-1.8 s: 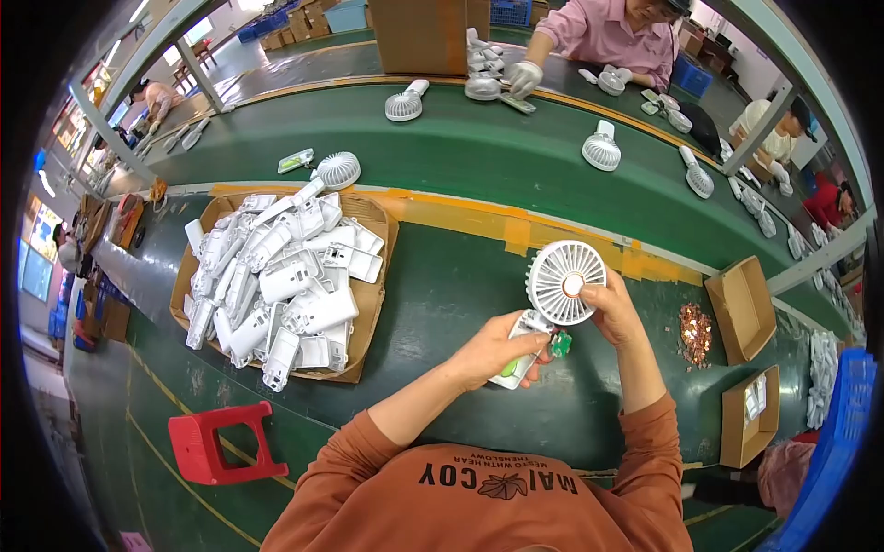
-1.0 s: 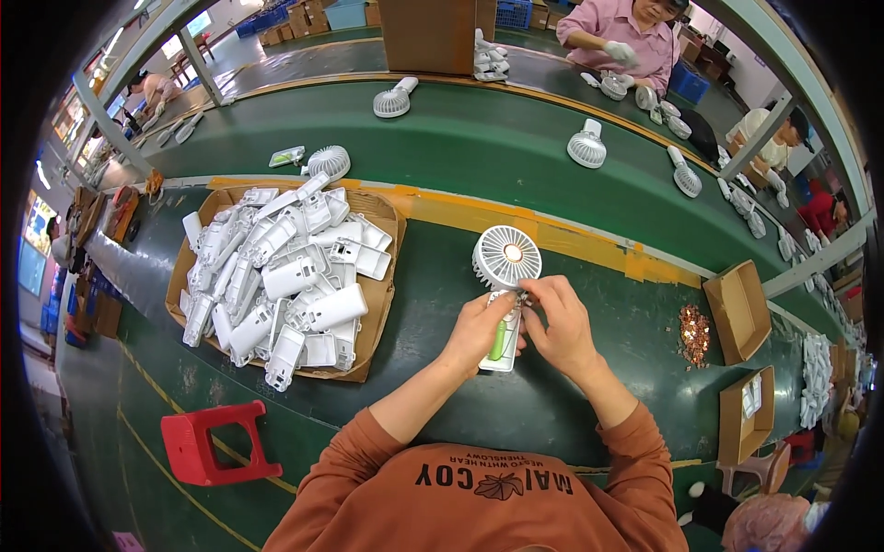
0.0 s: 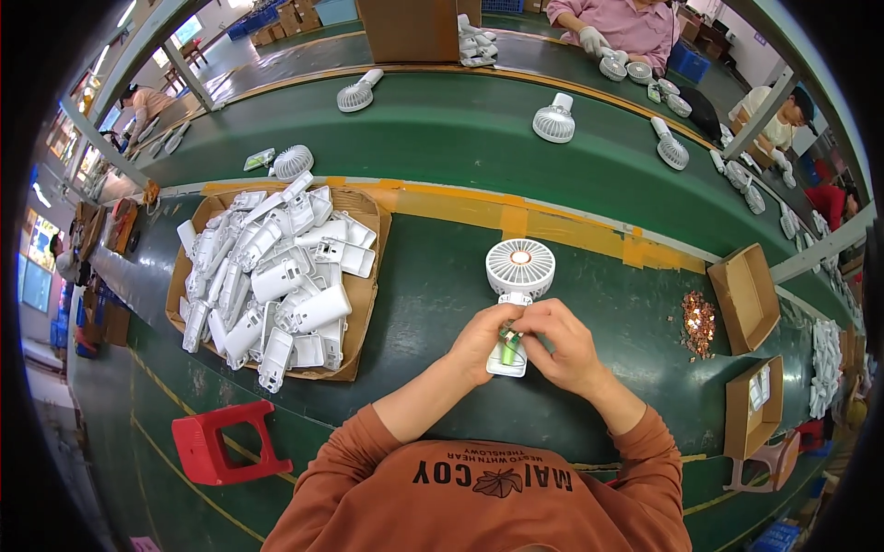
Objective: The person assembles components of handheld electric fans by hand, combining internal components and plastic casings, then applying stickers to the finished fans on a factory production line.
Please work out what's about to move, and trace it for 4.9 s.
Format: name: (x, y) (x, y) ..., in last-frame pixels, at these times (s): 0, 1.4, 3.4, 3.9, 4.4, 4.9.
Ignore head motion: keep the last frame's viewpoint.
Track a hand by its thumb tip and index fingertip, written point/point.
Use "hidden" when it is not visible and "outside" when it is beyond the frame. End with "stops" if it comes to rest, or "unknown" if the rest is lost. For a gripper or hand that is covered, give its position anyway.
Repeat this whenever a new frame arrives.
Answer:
round white fan head: (519, 265) (513, 271) (507, 276) (491, 264) (475, 257) (459, 253)
white handle casing with green battery: (508, 348) (505, 346) (499, 353) (494, 333) (486, 326) (469, 320)
left hand: (515, 310)/(530, 312) (500, 289)/(530, 311) (494, 297)/(519, 316) (496, 298)/(508, 305) (479, 286)/(498, 293) (468, 293)/(480, 287)
right hand: (525, 337)/(521, 327) (539, 317)/(532, 301) (519, 349)/(509, 332) (555, 320)/(549, 304) (717, 319)/(717, 315) (762, 365)/(765, 356)

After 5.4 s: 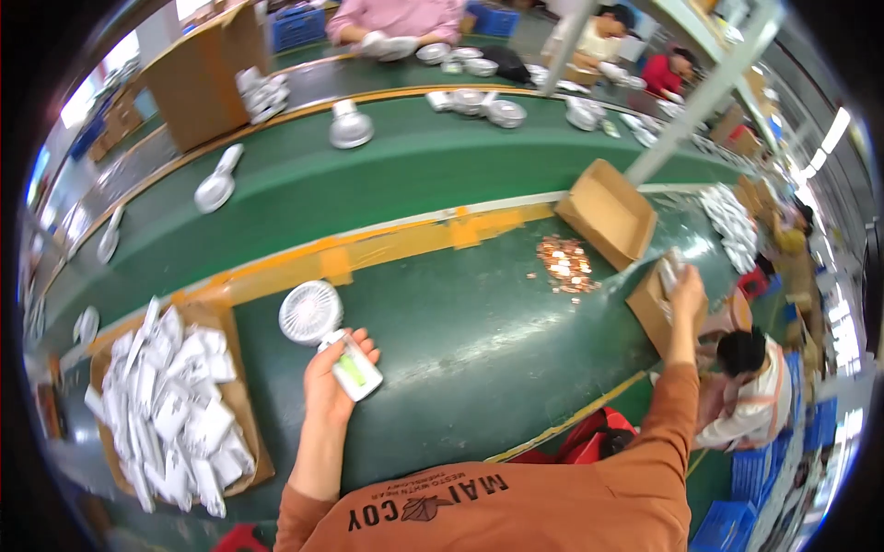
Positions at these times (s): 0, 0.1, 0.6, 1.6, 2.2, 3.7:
round white fan head: (311, 312) (299, 317) (262, 338) (259, 341) (295, 338) (315, 162)
white handle casing with green battery: (352, 367) (346, 367) (319, 378) (315, 383) (341, 400) (298, 142)
white plastic handle cover: (673, 272) (642, 245) (362, 358) (304, 382) (343, 394) (298, 139)
left hand: (336, 344)/(347, 332) (343, 339)/(353, 327) (345, 330)/(353, 323) (332, 330)/(373, 320) (400, 356)/(392, 332) (356, 337)/(339, 312)
right hand: (676, 269)/(677, 264) (650, 255)/(649, 247) (450, 349)/(438, 313) (386, 370)/(376, 342) (397, 350)/(394, 326) (337, 168)/(342, 174)

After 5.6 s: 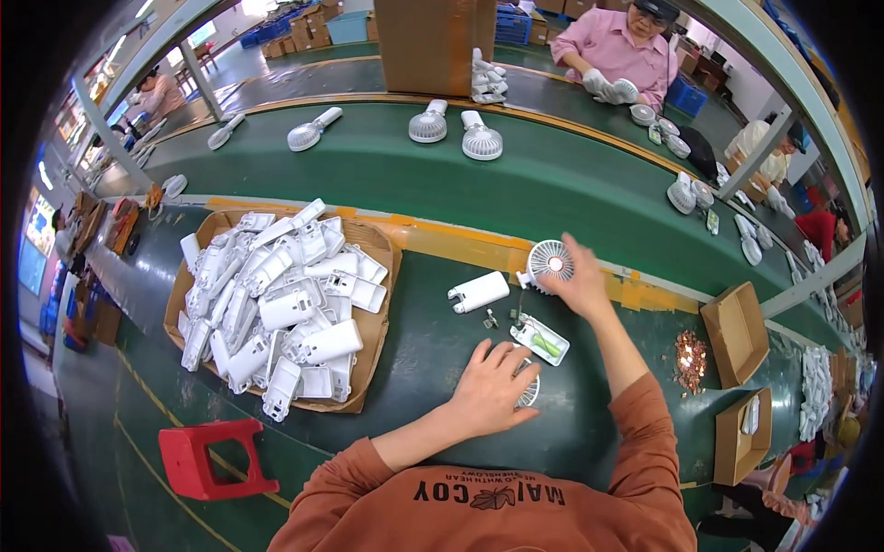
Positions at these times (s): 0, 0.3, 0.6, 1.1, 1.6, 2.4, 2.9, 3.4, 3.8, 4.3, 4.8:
round white fan head: (550, 265) (558, 290) (588, 305) (580, 329) (540, 317) (522, 309) (524, 321) (529, 326) (526, 326) (527, 326) (526, 317)
white handle casing with green battery: (540, 339) (540, 339) (529, 391) (514, 377) (511, 392) (511, 385) (518, 386) (514, 393) (513, 393) (513, 391) (524, 384)
round white fan head: (521, 385) (404, 348) stops
white handle casing with green battery: (479, 291) (461, 274) stops
left hand: (524, 400)/(528, 364) (484, 356)/(473, 310) (537, 377)/(544, 343) (534, 362)/(538, 354) (528, 353)/(541, 366) (524, 355)/(533, 352) (523, 354)/(539, 358) (513, 332)/(543, 361) (513, 332)/(542, 366) (514, 338)/(539, 362) (523, 350)/(536, 351)
right hand: (549, 282)/(565, 240) (557, 300)/(582, 244) (604, 314)/(604, 253) (599, 338)/(591, 284) (553, 339)/(562, 287) (537, 386)/(530, 372) (548, 358)/(543, 343) (541, 365)/(534, 351) (541, 367)/(534, 355) (533, 376)/(528, 355) (538, 368)/(543, 368)

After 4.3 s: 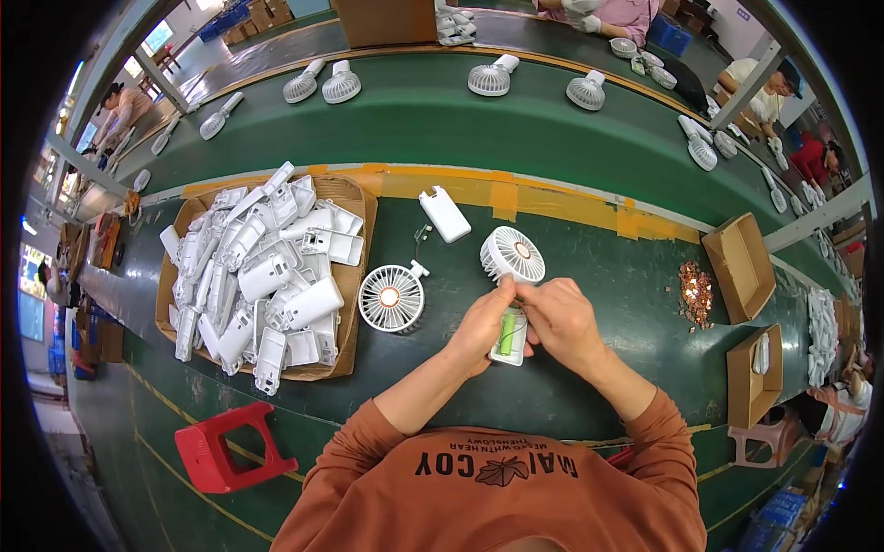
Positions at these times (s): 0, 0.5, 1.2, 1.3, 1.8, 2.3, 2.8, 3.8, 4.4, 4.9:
round white fan head: (512, 257) (519, 245) (619, 254) (620, 255) (508, 260) (498, 251) (481, 252) (480, 257) (526, 267) (536, 273)
white handle casing with green battery: (510, 334) (531, 318) (625, 323) (626, 325) (529, 328) (522, 317) (517, 316) (509, 325) (525, 349) (525, 281)
white plastic handle cover: hidden hidden hidden hidden (758, 352) (608, 309) (578, 309) (505, 322) (525, 345) (524, 277)
left hand: (505, 276)/(535, 301) (517, 289)/(531, 289) (508, 288)/(523, 290) (508, 288)/(523, 291) (522, 291)/(532, 287) (524, 285)/(532, 279) (521, 271)/(535, 271) (532, 288)/(538, 287) (549, 342)/(552, 306) (523, 321)/(527, 287)
right hand: (529, 315)/(521, 293) (535, 307)/(540, 307) (730, 287)/(733, 283) (761, 322)/(764, 324) (756, 356)/(761, 360) (622, 311)/(626, 298) (589, 324)/(599, 291) (522, 342)/(535, 307) (537, 326)/(537, 288) (561, 306)/(558, 276)

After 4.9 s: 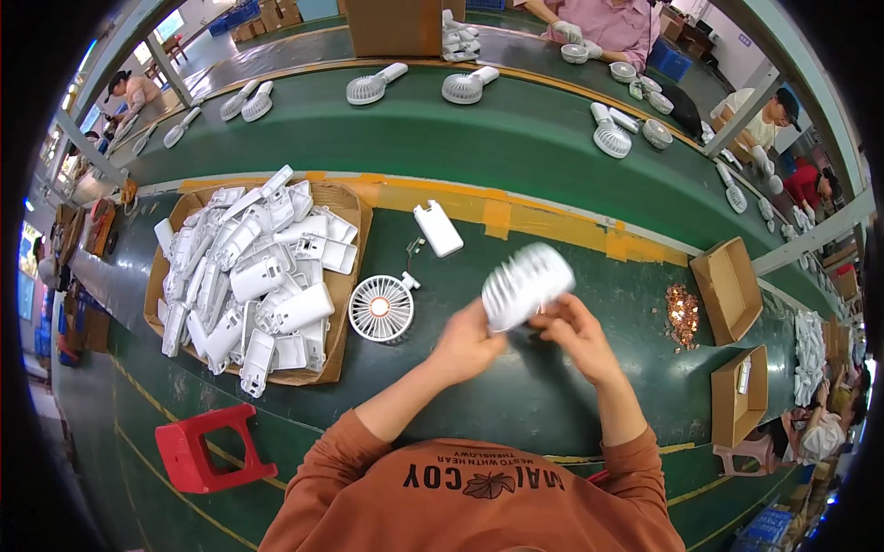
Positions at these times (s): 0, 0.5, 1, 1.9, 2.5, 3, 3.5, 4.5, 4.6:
round white fan head: (528, 286) (555, 307) (510, 143) (427, 89) stops
white handle casing with green battery: (517, 292) (518, 244) (499, 113) (423, 68) stops
white plastic handle cover: (517, 289) (517, 241) (499, 112) (423, 67) stops
round white fan head: (381, 308) (381, 308) (381, 308) (381, 308) (381, 308) (457, 235) (553, 239) (475, 240) (476, 243)
white handle casing with green battery: (438, 228) (438, 228) (438, 228) (492, 248) (505, 339) (499, 404) (457, 349) (472, 325) (473, 327)
left hand: (510, 336)/(516, 303) (479, 298)/(498, 264) (479, 314)/(483, 288) (494, 301)/(493, 289) (489, 337)/(500, 322) (512, 401)/(530, 381) (463, 314)/(478, 318) (478, 286)/(485, 293) (480, 289)/(486, 296)
right hand: (548, 323)/(546, 294) (570, 316)/(557, 315) (528, 149)/(523, 159) (506, 267)/(511, 248) (500, 267)/(464, 290) (474, 249)/(457, 240) (567, 258)/(543, 231) (499, 296)/(499, 293) (500, 295)/(500, 294)

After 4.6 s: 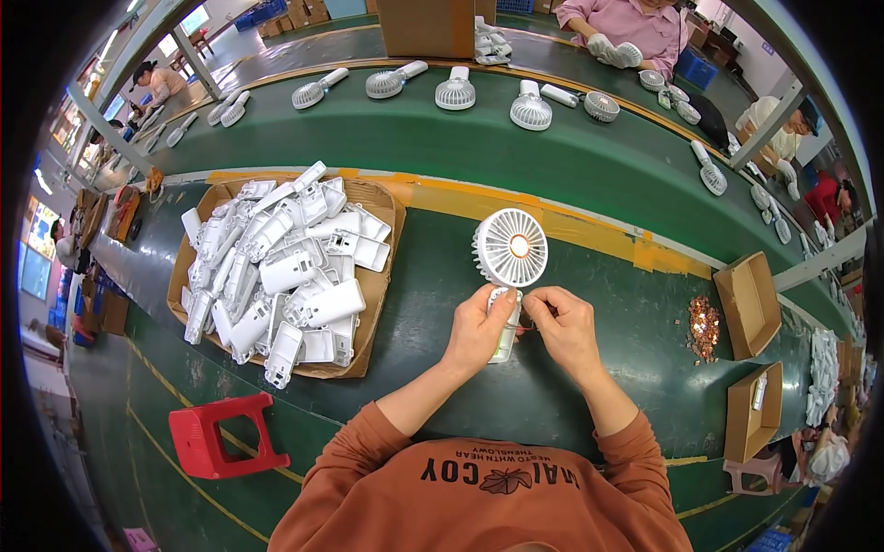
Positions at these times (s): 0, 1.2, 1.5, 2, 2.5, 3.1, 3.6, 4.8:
round white fan head: (510, 247) (527, 268) (526, 261) (527, 273) (523, 273) (522, 273) (511, 266) (497, 261)
white handle casing with green battery: (503, 330) (504, 349) (511, 343) (513, 346) (509, 350) (506, 348) (513, 345) (516, 331)
left hand: (511, 293)/(517, 300) (523, 314)/(531, 315) (524, 312)/(537, 307) (506, 292)/(539, 308) (504, 286)/(538, 312) (502, 286)/(534, 315) (514, 303)/(525, 304) (516, 304)/(527, 300)
right hand: (530, 300)/(530, 298) (532, 340)/(519, 326) (541, 331)/(535, 313) (546, 313)/(540, 298) (538, 320)/(530, 306) (531, 344)/(518, 322) (530, 338)/(523, 323) (755, 333)/(765, 318)

